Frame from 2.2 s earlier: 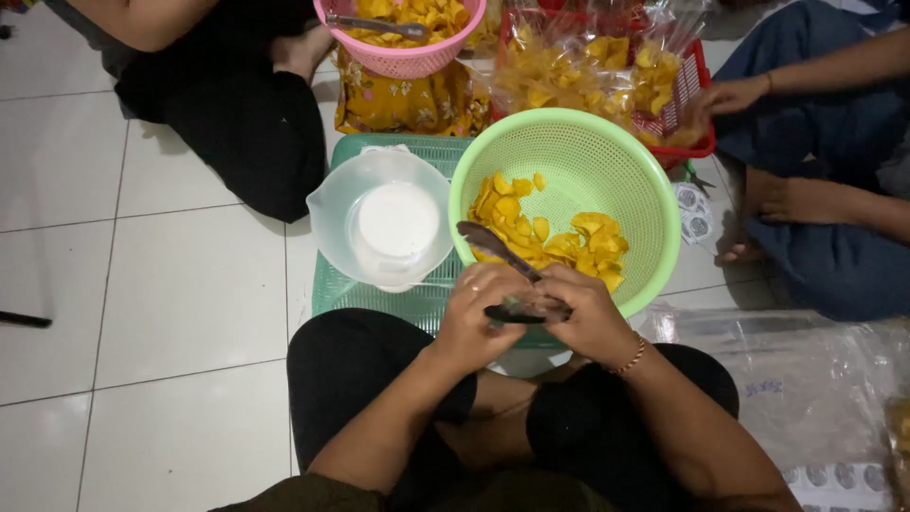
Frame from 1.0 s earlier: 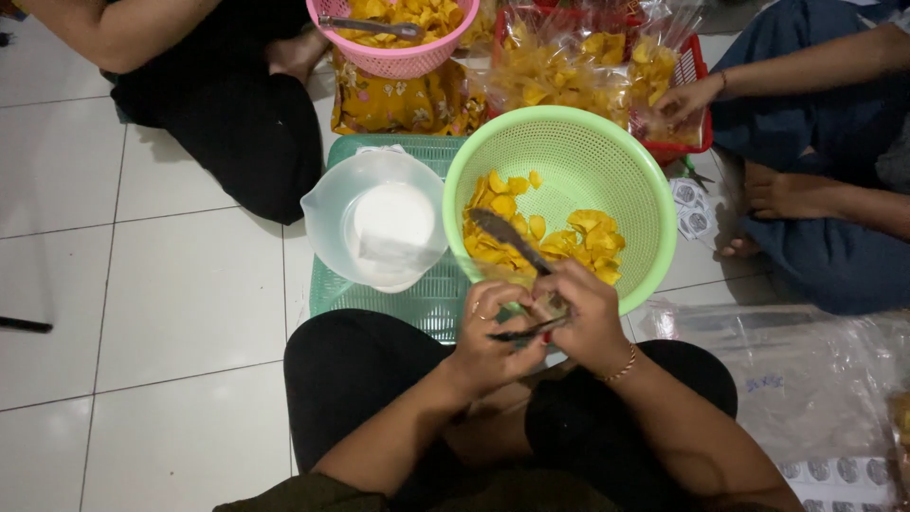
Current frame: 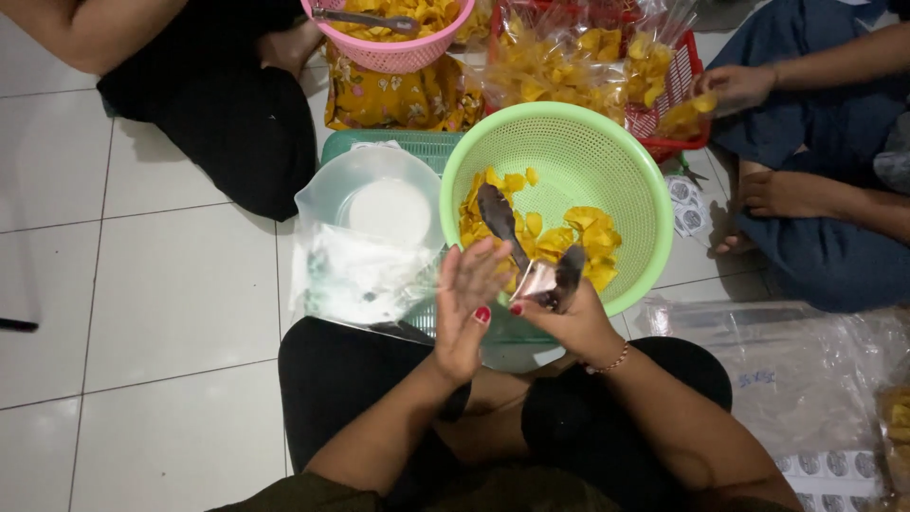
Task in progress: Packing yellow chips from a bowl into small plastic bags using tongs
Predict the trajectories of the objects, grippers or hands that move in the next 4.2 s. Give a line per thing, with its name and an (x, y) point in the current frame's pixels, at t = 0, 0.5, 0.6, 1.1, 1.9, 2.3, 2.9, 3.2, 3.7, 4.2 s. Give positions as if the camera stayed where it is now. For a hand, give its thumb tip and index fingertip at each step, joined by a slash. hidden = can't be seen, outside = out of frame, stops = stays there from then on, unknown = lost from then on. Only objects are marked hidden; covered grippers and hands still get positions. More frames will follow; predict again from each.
metal tongs: (536, 256) (521, 297) (523, 291) (551, 266) (547, 261) (532, 268) (529, 282) (546, 282) (555, 275) (538, 278)
small clear plastic bag: (427, 277) (493, 290) (487, 280) (508, 246) (498, 247) (490, 252) (493, 258) stops
left hand: (489, 300)/(456, 237) (502, 291)/(477, 229) (471, 271)/(474, 238) (527, 244)/(479, 178) (494, 248)/(455, 195) (522, 272)/(476, 210) (519, 269)/(477, 221) (516, 260)/(485, 217) (513, 259)/(488, 223) (508, 251)/(491, 220)
right hand: (518, 315)/(527, 299) (527, 300)/(523, 288) (527, 290)/(524, 286) (554, 271)/(545, 258) (547, 277)/(532, 253) (525, 277)/(529, 247) (533, 283)/(529, 271) (543, 274)/(538, 262) (545, 273)/(544, 264) (519, 290)/(534, 262)

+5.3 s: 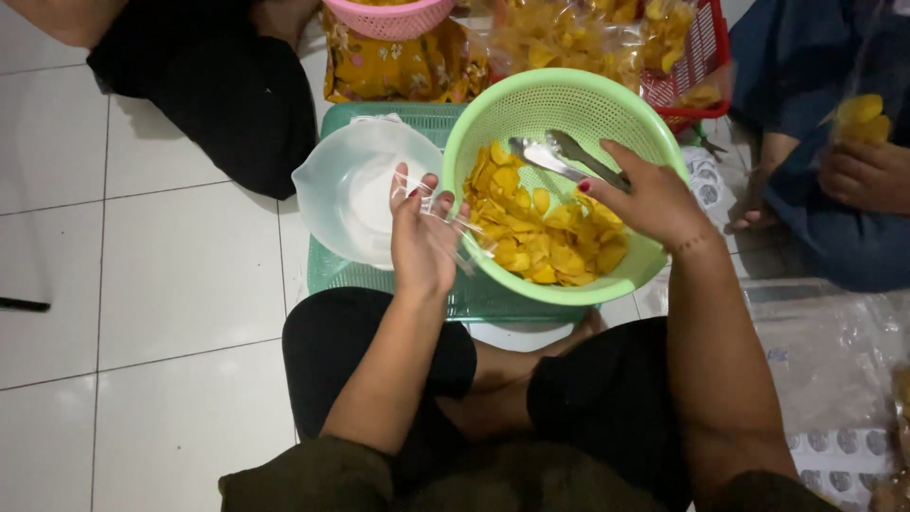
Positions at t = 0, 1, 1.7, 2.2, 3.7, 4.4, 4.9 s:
metal tongs: (572, 162) (556, 192) (585, 200) (584, 210) (502, 229) (543, 199) (545, 204)
right hand: (588, 185)/(603, 147) (577, 209)/(572, 188) (607, 210)/(610, 213) (605, 214)/(607, 220) (532, 248)/(516, 230) (553, 219)/(578, 203) (559, 217)/(557, 208)

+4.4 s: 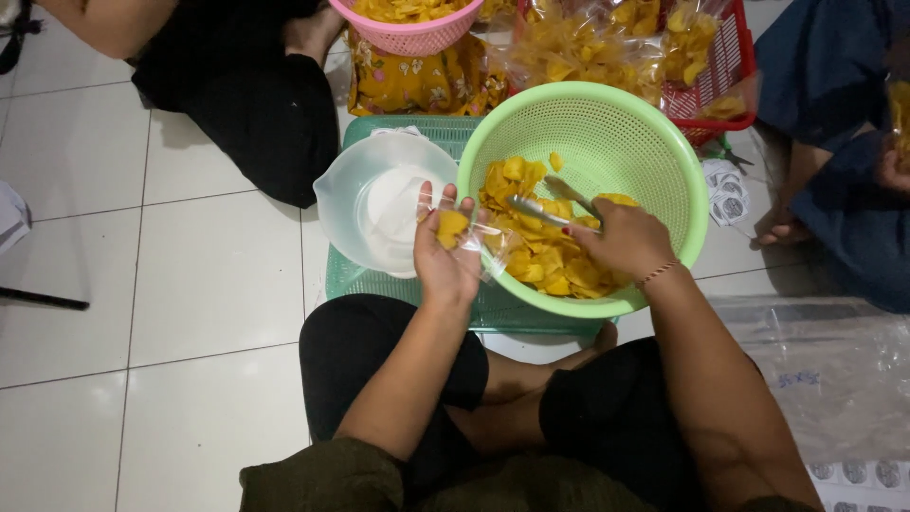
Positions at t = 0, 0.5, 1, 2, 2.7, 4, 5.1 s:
metal tongs: (560, 209) (562, 214) (579, 207) (569, 190) (579, 194) (556, 264) (616, 189)
small clear plastic bag: (465, 232) (467, 231) (467, 229) (469, 220) (487, 198) (484, 215) (464, 216)
left hand: (436, 212)/(426, 184) (438, 213)/(430, 185) (438, 212)/(432, 184) (442, 201)/(437, 175) (453, 170)/(453, 153) (454, 190)/(460, 162) (445, 196)/(449, 173)
right hand: (571, 230)/(597, 214) (577, 227)/(575, 218) (599, 223)/(601, 214) (585, 214)/(588, 171) (608, 212)/(611, 187) (598, 272)/(578, 271) (630, 211)/(637, 199)

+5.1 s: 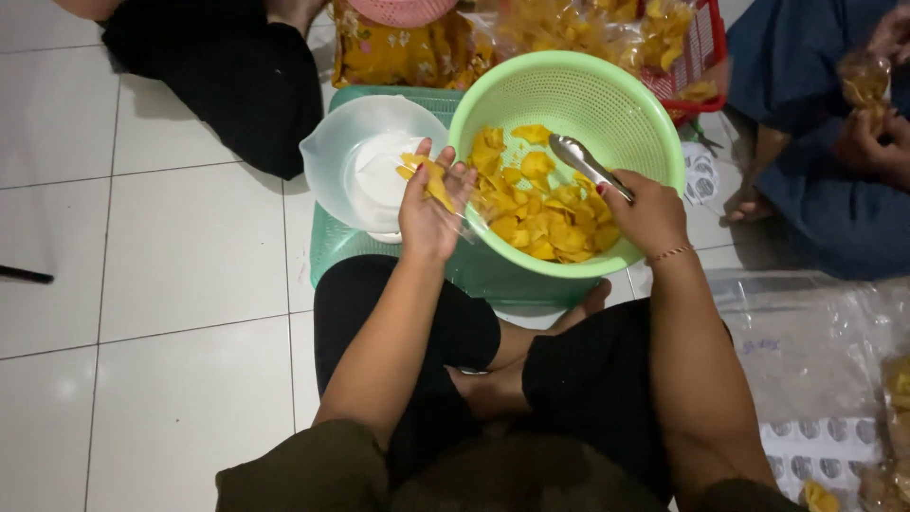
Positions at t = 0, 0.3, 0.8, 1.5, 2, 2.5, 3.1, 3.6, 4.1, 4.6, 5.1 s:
metal tongs: (590, 168) (570, 177) (571, 175) (528, 213) (511, 205) (523, 205) (566, 155) (571, 168) (583, 161) (554, 175) (585, 150)
small clear plastic bag: (441, 188) (441, 186) (427, 187) (438, 181) (440, 186) (436, 182) (404, 176) (472, 191) (473, 182) (453, 192) (454, 198)
left hand: (422, 165)/(426, 143) (420, 164)/(424, 140) (406, 163)/(411, 139) (405, 163)/(409, 135) (445, 174)/(444, 145) (440, 174)/(431, 141) (412, 167)/(406, 134) (481, 210)/(474, 180) (464, 177)/(481, 189) (398, 169)/(419, 134) (384, 162)/(389, 149)
right hand: (603, 189)/(610, 178) (582, 200)/(597, 186) (591, 197)/(588, 178) (549, 228)/(542, 206) (540, 230)/(532, 204) (551, 228)/(545, 204) (596, 203)/(580, 174) (550, 225)/(550, 219) (547, 219)/(550, 216) (535, 236)/(537, 235) (538, 233)/(551, 192)

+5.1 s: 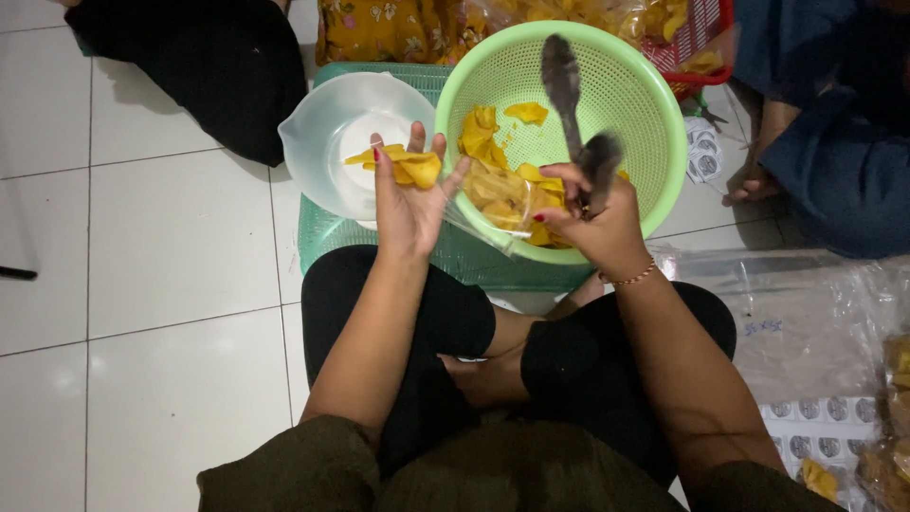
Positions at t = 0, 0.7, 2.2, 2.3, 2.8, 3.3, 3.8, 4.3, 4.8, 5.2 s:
metal tongs: (583, 131) (582, 114) (541, 170) (550, 167) (568, 155) (553, 176) (558, 160) (529, 183) (510, 183) (519, 180)
small clear plastic bag: (446, 185) (444, 181) (444, 178) (442, 177) (439, 181) (442, 180) (397, 165) stops
left hand: (372, 148)/(378, 134) (382, 148)/(388, 132) (381, 141)/(387, 124) (380, 140)/(384, 124) (381, 145)/(385, 129) (382, 146)/(385, 126) (326, 152)/(333, 134) (327, 149)/(339, 142) (350, 150)/(361, 140) (336, 149)/(350, 142)
right hand: (535, 219)/(547, 176) (588, 171)/(575, 166) (559, 196)/(566, 178) (567, 189)/(569, 173) (584, 180)/(592, 175) (571, 194)/(584, 186) (579, 186)/(588, 172) (556, 200)/(557, 169) (539, 197)/(547, 168) (547, 196)/(555, 164)

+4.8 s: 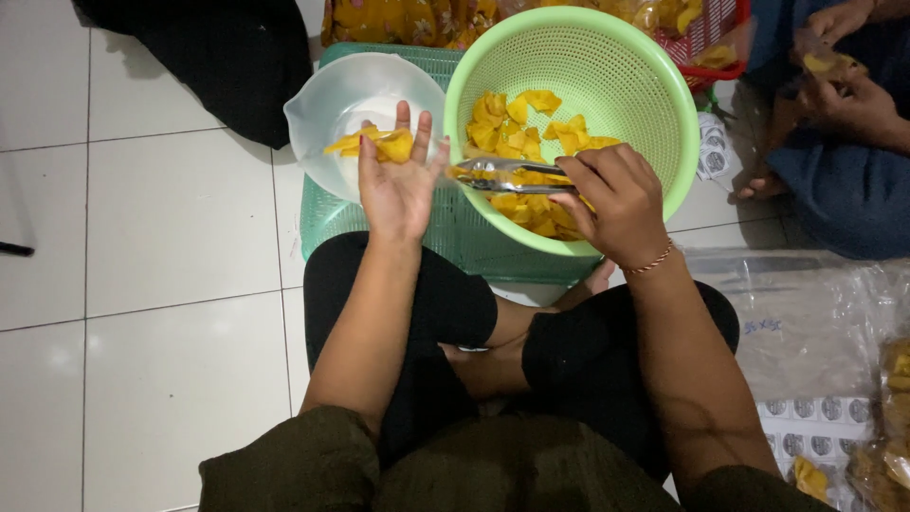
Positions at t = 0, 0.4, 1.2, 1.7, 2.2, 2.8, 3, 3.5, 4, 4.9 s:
metal tongs: (520, 176) (529, 173) (532, 175) (558, 158) (550, 158) (574, 148) (584, 152) (565, 162) (550, 167) (556, 162)
small clear plastic bag: (409, 156) (403, 154) (407, 154) (415, 155) (427, 158) stops
left hand: (357, 138)/(368, 128) (343, 136)/(358, 130) (357, 138)/(377, 117) (356, 137)/(378, 119) (371, 138)/(405, 115) (378, 136)/(409, 120) stops
right hand: (550, 191)/(559, 161) (558, 190)/(567, 157) (560, 192)/(565, 162) (571, 189)/(584, 148) (564, 179)/(586, 163) (591, 175)/(601, 165) (606, 178)/(613, 170) (587, 176)/(597, 184) (575, 180)/(585, 190) (579, 180)/(588, 185)

